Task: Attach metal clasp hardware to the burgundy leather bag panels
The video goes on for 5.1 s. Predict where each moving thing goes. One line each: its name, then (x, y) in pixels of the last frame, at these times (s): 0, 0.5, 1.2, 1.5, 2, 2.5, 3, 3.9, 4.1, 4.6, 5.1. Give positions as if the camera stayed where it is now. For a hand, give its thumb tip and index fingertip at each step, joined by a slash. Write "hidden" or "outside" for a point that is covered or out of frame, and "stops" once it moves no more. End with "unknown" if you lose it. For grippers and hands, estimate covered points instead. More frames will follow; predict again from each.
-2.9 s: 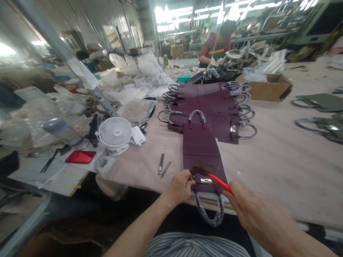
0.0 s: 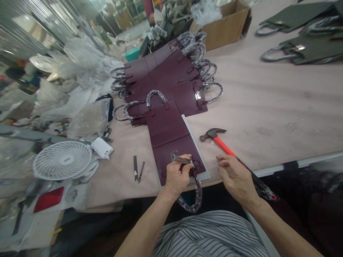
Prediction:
red and black claw hammer: (229, 152) (229, 152) (230, 155) (230, 155) (296, 162) (260, 169) (230, 148) (233, 150) stops
silver two-pronged punch: (182, 160) (185, 159) (191, 160) (193, 158) (198, 156) (200, 159) (197, 158) (124, 168) (130, 166) (144, 160) (145, 164)
left hand: (189, 163)/(191, 160) (191, 164)/(193, 161) (194, 164)/(197, 160) (195, 165)/(198, 161) (195, 166)/(198, 167) (196, 166)/(199, 168) (196, 166)/(198, 167) (131, 168)/(133, 173) (138, 166)/(142, 168) (147, 166)/(152, 168) (155, 171)/(157, 169)
right hand: (220, 166)/(219, 167) (219, 173)/(215, 172) (231, 161)/(232, 154) (232, 164)/(235, 162) (277, 182)/(285, 188) (274, 190)/(288, 189) (224, 155)/(222, 148) (200, 169)/(198, 156) (199, 168)/(199, 155) (197, 169)/(197, 155) (195, 168)/(190, 162)

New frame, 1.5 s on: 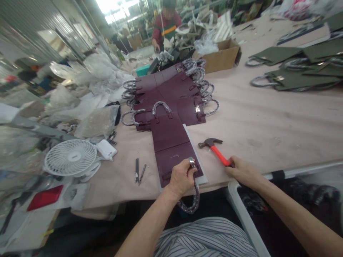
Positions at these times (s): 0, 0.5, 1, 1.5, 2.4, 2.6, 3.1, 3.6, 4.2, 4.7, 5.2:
red and black claw hammer: (225, 162) (269, 161) (248, 170) (224, 156) (227, 158) stops
silver two-pronged punch: (192, 162) (196, 160) (198, 163) (195, 162) (126, 169) (133, 166) (145, 163) (147, 166) stops
left hand: (193, 168)/(196, 165) (194, 169)/(196, 169) (194, 169)/(197, 170) (195, 169)/(196, 169) (134, 169)/(135, 174) (141, 166)/(144, 169) (149, 168)/(153, 171) (157, 172)/(158, 171) (168, 178)/(170, 178) (159, 184)/(167, 181) (149, 180)/(156, 175)
right hand: (226, 169)/(229, 168) (252, 170)/(261, 178) (254, 182)/(266, 183) (219, 160)/(218, 155) (198, 172)/(196, 161) (197, 172)/(197, 160) (195, 173)/(195, 161) (194, 172)/(189, 166) (193, 170)/(185, 170) (195, 173)/(192, 181) (186, 171)/(183, 167)

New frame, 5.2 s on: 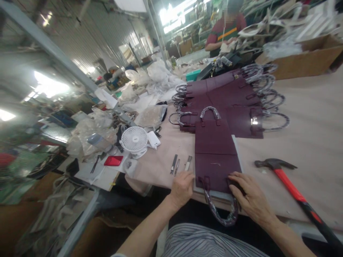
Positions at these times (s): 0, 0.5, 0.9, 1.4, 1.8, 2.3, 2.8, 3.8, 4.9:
dark flat chisel punch: (174, 163) (174, 159) (174, 160) (171, 162) (194, 164) (203, 175) (205, 175) (209, 176) (211, 177)
left hand: (189, 179)/(196, 177) (176, 163)/(175, 163) (175, 166)/(174, 165) (176, 160)/(172, 164) (200, 169)/(195, 164) (206, 179)/(207, 175) (208, 178)/(211, 177) (210, 179)/(214, 178) (212, 180)/(217, 180)

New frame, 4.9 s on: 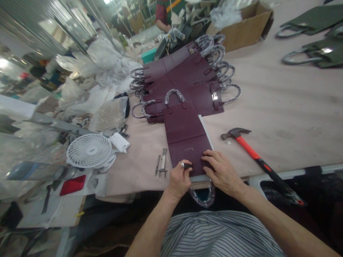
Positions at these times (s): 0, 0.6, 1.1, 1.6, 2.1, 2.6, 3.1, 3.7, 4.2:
red and black claw hammer: (251, 153) (247, 155) (237, 176) (226, 183) (238, 145) (244, 152) stops
right hand: (206, 165)/(202, 160) (243, 160)/(247, 159) (232, 181)/(241, 185) (226, 186)/(240, 191) (232, 152)/(233, 148) (202, 169)/(199, 156) stops

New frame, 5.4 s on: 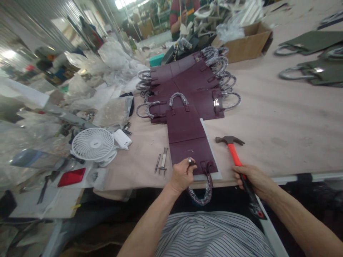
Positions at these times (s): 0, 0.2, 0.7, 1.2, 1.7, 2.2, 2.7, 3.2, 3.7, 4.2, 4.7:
red and black claw hammer: (237, 161) (237, 160) (241, 176) (246, 177) (232, 149) (237, 157) stops
dark flat chisel punch: (191, 163) (192, 163) (194, 162) (194, 163) (194, 161) (179, 154) (151, 155) (141, 162) stops
thin round metal punch: (158, 163) (158, 163) (158, 163) (158, 163) (158, 163) (158, 163) (158, 163) (158, 163) (157, 158) (180, 156) (185, 160)
left hand: (193, 165)/(195, 164) (193, 165)/(195, 164) (195, 166)/(197, 164) (195, 165)/(197, 165) (197, 165)/(200, 162) (183, 153)/(183, 154) (154, 154)/(155, 153) (155, 159)/(156, 159) (159, 161)/(158, 161) (184, 156)/(183, 156) (186, 158)/(187, 160)
right hand: (230, 168)/(235, 172) (231, 165)/(235, 170) (242, 181)/(251, 188) (244, 184)/(255, 187) (225, 158)/(227, 150) (201, 169)/(200, 154) (201, 169)/(200, 155) (199, 167)/(200, 153) (199, 168)/(199, 154) (201, 170)/(201, 155) (236, 166)/(238, 156)

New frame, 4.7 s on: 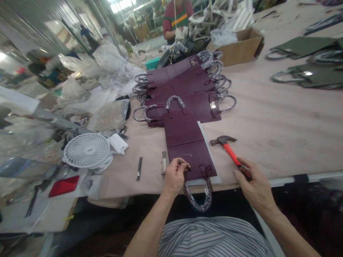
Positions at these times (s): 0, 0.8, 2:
red and black claw hammer: (235, 160) (236, 162) (243, 181)
thin round metal punch: (184, 165) (189, 168) (191, 168)
left hand: (184, 163)/(186, 164) (190, 168)/(194, 168) (192, 169)/(196, 169)
right hand: (234, 170)/(237, 159) (239, 169)/(239, 167) (241, 191)/(251, 195)

